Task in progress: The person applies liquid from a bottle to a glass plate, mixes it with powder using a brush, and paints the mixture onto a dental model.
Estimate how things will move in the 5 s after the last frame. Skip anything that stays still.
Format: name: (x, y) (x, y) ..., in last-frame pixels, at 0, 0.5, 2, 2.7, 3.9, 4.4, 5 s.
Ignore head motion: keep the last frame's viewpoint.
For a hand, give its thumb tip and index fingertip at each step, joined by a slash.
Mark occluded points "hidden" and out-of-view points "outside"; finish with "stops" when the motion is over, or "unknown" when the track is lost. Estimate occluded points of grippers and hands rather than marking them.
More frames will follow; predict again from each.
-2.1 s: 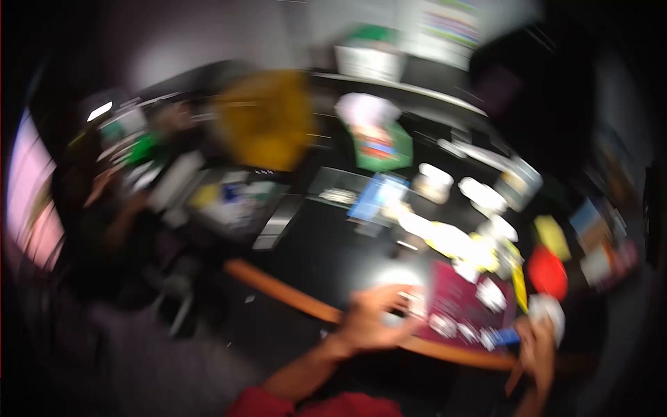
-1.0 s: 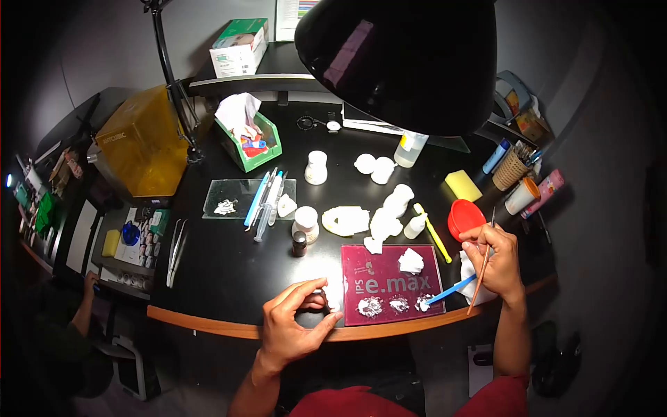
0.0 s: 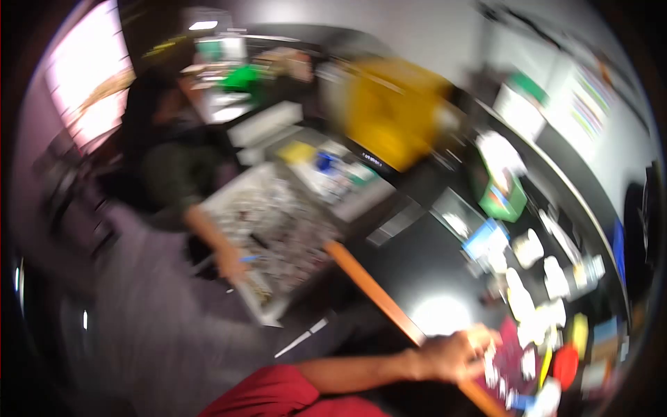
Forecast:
blue mixing spatula: (526, 405) (524, 405) outside outside hidden hidden (516, 413)

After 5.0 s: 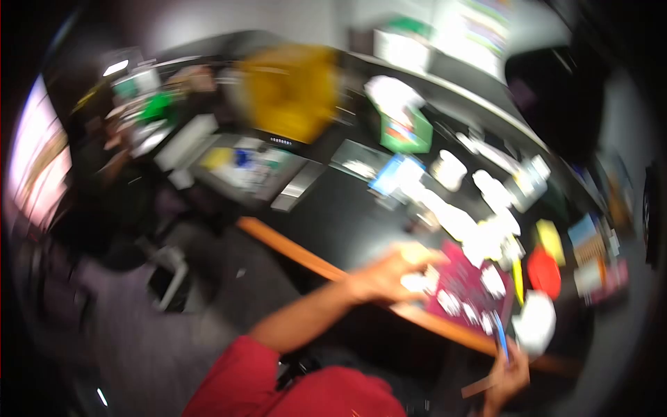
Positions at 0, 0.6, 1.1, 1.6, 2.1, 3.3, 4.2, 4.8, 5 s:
blue mixing spatula: (501, 338) (500, 345) (499, 342) (487, 343) (493, 342) (491, 340) (497, 349) stops
left hand: (424, 295)/(441, 261) (429, 306)/(449, 256) stops
right hand: (503, 349)/(507, 351) (502, 357)/(508, 355) (502, 356)/(503, 369) (488, 359)/(489, 374) (491, 359)/(491, 370) (490, 358)/(491, 372) (494, 358)/(499, 373) (496, 359)/(498, 370) (499, 361)/(500, 374)

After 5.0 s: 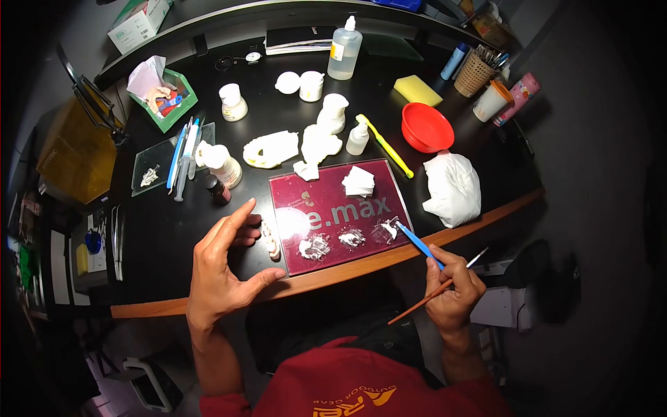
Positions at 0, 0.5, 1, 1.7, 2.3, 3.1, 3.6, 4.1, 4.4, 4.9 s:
blue mixing spatula: (420, 245) (416, 245) (421, 244) (413, 244) (403, 248) (410, 248) (457, 135) (448, 133) (450, 138) (484, 170)
brush with brown wooden handle: (440, 289) (434, 286) (461, 270) (444, 283) (429, 293) (432, 293) (474, 166) (461, 137) (465, 138) (520, 193)
right hand: (429, 260)/(441, 276) (426, 260)/(436, 277) (438, 243)/(457, 257) (426, 253)/(442, 273) (413, 261)/(428, 280) (417, 262)/(424, 268) (471, 138)/(481, 145) (460, 127)/(473, 131) (461, 130)/(474, 135) (497, 174)/(511, 185)

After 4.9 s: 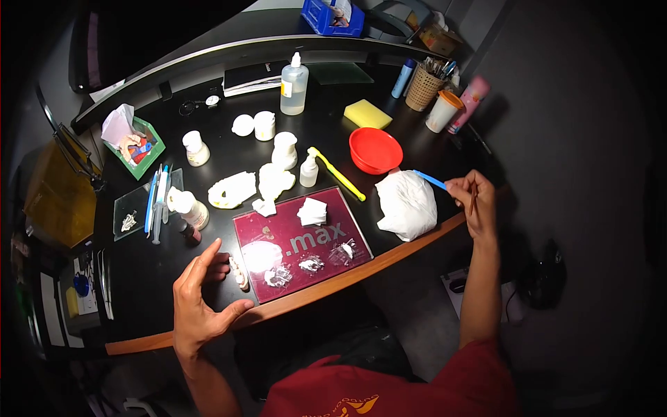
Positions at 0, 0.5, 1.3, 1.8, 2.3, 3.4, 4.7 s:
blue mixing spatula: (435, 181) (403, 157) (437, 196) (457, 203) (425, 226) (373, 278) (409, 211)
brush with brown wooden handle: (474, 196) (418, 169) (472, 214) hidden hidden (410, 312) (431, 273)
left hand: (259, 306)/(219, 240) (258, 312)/(215, 240) (231, 291)/(209, 239) (225, 285)/(206, 242) (222, 284)/(199, 242) (223, 282)/(208, 240) (222, 281)/(209, 242)
right hand: (449, 183)/(464, 190) (409, 153)/(424, 155) (449, 194)/(462, 205) (476, 208)/(474, 206) (446, 234)/(457, 246) (383, 285)/(407, 300) (421, 220)/(433, 226)

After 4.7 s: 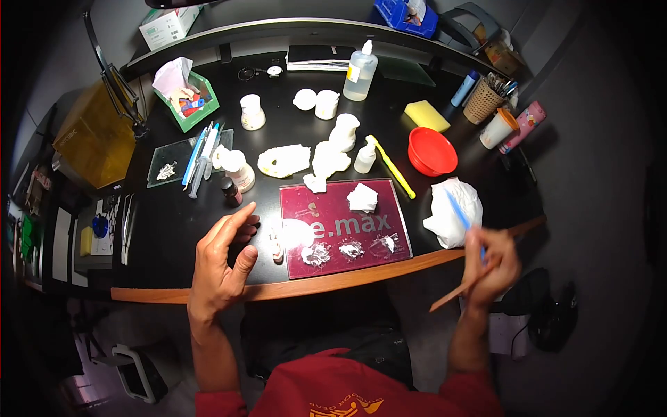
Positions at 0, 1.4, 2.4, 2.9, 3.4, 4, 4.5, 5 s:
blue mixing spatula: (462, 216) (431, 132) (437, 142) stops
brush with brown wooden handle: (467, 284) (466, 137) (453, 276) (487, 190) (506, 222) (410, 204) (357, 231) (356, 233)
small dental model with teeth: (276, 246) (276, 246) (276, 246) (276, 243) (264, 235) (310, 183) stops
left hand: (261, 247)/(253, 205) (284, 277)/(257, 208) (284, 270)/(268, 213) (279, 266)/(270, 220) (268, 253)/(260, 213) (298, 215)/(315, 153) (291, 221)/(308, 163) (297, 211)/(305, 162)
right hand: (468, 228)/(479, 237) (446, 132)/(463, 137) (450, 245)/(431, 228) (451, 170)/(458, 174) (484, 208)/(489, 206) (370, 196)/(376, 180) (325, 217)/(337, 211) (319, 226)/(329, 217)

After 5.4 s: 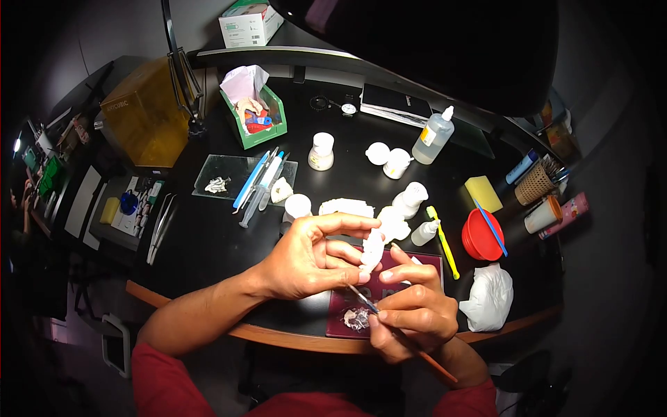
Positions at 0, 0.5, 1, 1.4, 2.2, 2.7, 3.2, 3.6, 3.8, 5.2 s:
brush with brown wooden handle: (403, 337) (420, 321) (419, 322) (417, 323) (418, 328) (415, 326) (414, 325) (412, 326) (413, 326) (441, 279)
small dental model with teeth: (371, 252) (376, 264) (376, 264) (375, 265) (372, 267) (371, 267) (366, 274) (365, 276) (366, 276) (356, 303)
left hand: (362, 278)/(376, 225) (362, 291)/(384, 241) (362, 290)/(384, 241) (360, 292)/(382, 238) (354, 294)/(381, 240) (353, 293)/(379, 243) (351, 295)/(379, 251) (351, 295)/(381, 252) (351, 294)/(380, 253) (343, 285)/(363, 317)
right hand: (374, 316)/(381, 315) (390, 301)/(404, 301) (385, 300)/(400, 302) (384, 301)/(400, 303) (384, 307)/(398, 308) (383, 305)/(395, 306) (381, 308)/(393, 309) (380, 308)/(391, 307) (381, 308)/(393, 309) (414, 286)/(423, 276)

